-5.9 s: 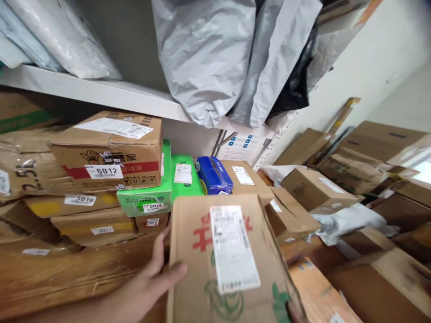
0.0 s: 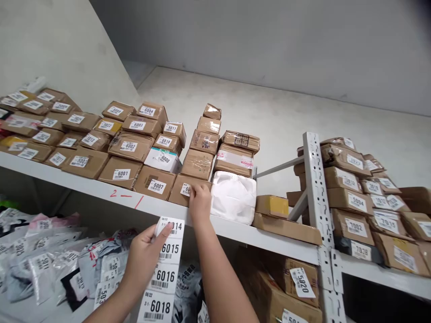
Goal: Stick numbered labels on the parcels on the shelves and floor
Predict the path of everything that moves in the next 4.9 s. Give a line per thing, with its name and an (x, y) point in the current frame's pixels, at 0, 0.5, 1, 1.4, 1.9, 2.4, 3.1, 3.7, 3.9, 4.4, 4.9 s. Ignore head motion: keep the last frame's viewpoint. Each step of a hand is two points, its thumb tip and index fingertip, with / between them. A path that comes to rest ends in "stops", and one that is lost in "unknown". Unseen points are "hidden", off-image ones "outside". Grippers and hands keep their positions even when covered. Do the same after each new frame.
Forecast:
long strip of numbered labels: (162, 274) (167, 269) (171, 247) (164, 224) (160, 215) (172, 218) (174, 211) (165, 205) (165, 206) (173, 208) (170, 218)
white label 6014: hidden (181, 214) (186, 186) (195, 163) stops
white label 6015: hidden hidden hidden hidden (185, 175) (192, 167) (209, 143) stops
white label 6016: hidden hidden hidden hidden hidden hidden hidden hidden (182, 163) (188, 162) (214, 127)
left hand: (172, 224)/(165, 242) (180, 213)/(174, 229) (188, 185)/(187, 195) (187, 183)/(186, 190) (174, 173)/(179, 183) (185, 167)/(184, 178) (188, 169)/(191, 174) (177, 163)/(180, 172) (179, 159)/(183, 168) (187, 164)/(180, 173) (182, 198)/(177, 208)
right hand: (191, 189)/(187, 189) (187, 199)/(181, 200) (194, 187)/(193, 186) (199, 161)/(197, 160) (183, 165)/(184, 169) (189, 167)/(194, 167) (207, 142)/(207, 143) (201, 142)/(202, 142) (179, 159)/(182, 158) (189, 160)/(190, 160) (215, 126)/(216, 126)

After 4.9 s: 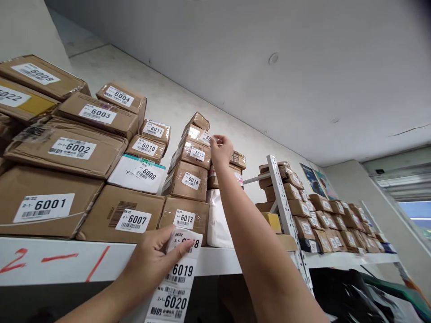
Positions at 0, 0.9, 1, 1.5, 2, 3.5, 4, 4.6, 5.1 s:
long strip of numbered labels: (175, 280) (168, 265) (172, 262) (180, 264) (175, 258) hidden (160, 255) outside outside
white label 6018: hidden hidden hidden (182, 210) (181, 199) (201, 120) stops
white label 6019: hidden hidden hidden hidden hidden hidden hidden (195, 299) (229, 236)
left hand: (191, 238)/(178, 254) (169, 215)/(166, 231) (173, 208)/(170, 225) (185, 207)/(180, 218) (178, 224)/(160, 243) unknown
right hand: (213, 138)/(213, 138) (195, 156)/(191, 149) (193, 180)/(179, 175) (191, 207)/(194, 205) (191, 195)/(190, 199) (203, 128)/(199, 117) (200, 133)/(196, 127) (205, 298)/(209, 296) (238, 232)/(237, 235)

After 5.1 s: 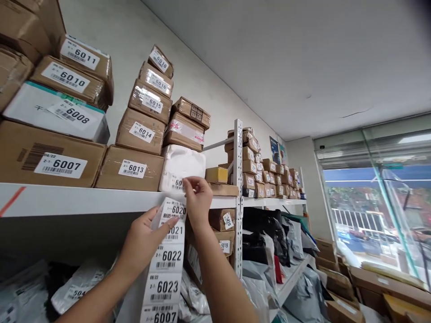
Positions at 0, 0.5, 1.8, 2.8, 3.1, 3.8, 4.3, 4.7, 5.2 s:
long strip of numbered labels: (167, 262) hidden (168, 212) (171, 209) (169, 208) (179, 200) (165, 208) (176, 214) (215, 251)
white label 6019: (176, 183) (186, 171) stops
white label 6021: hidden hidden hidden (183, 145) (183, 142) (183, 128) (196, 111) stops
right hand: (185, 179)/(184, 182) (186, 174)/(188, 166) (190, 123)/(189, 124) (180, 146)/(182, 143) (187, 141)/(190, 139) (187, 123)/(187, 123) (198, 112)/(201, 104) (197, 142)/(190, 143) (225, 208)/(225, 210)

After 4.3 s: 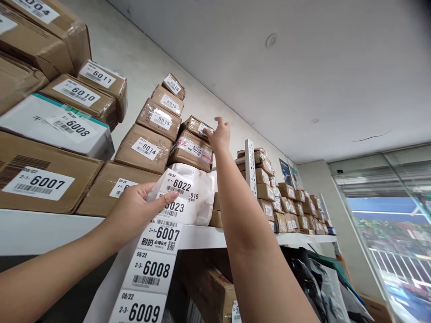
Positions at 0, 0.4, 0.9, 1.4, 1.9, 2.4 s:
long strip of numbered labels: (158, 249) (173, 263) outside outside outside outside
white label 6022: hidden hidden (236, 258) (238, 220) (240, 221) (251, 223)
left hand: (181, 193)/(177, 197) (191, 203)/(181, 218) (237, 249)/(219, 274) (246, 259)/(234, 276) (245, 249)/(235, 255) (248, 237)/(234, 239)
right hand: (207, 130)/(210, 123) (206, 160)/(198, 162) (242, 253)/(241, 255) (241, 216)/(241, 217) (241, 225)/(234, 213) (251, 239)/(247, 237)

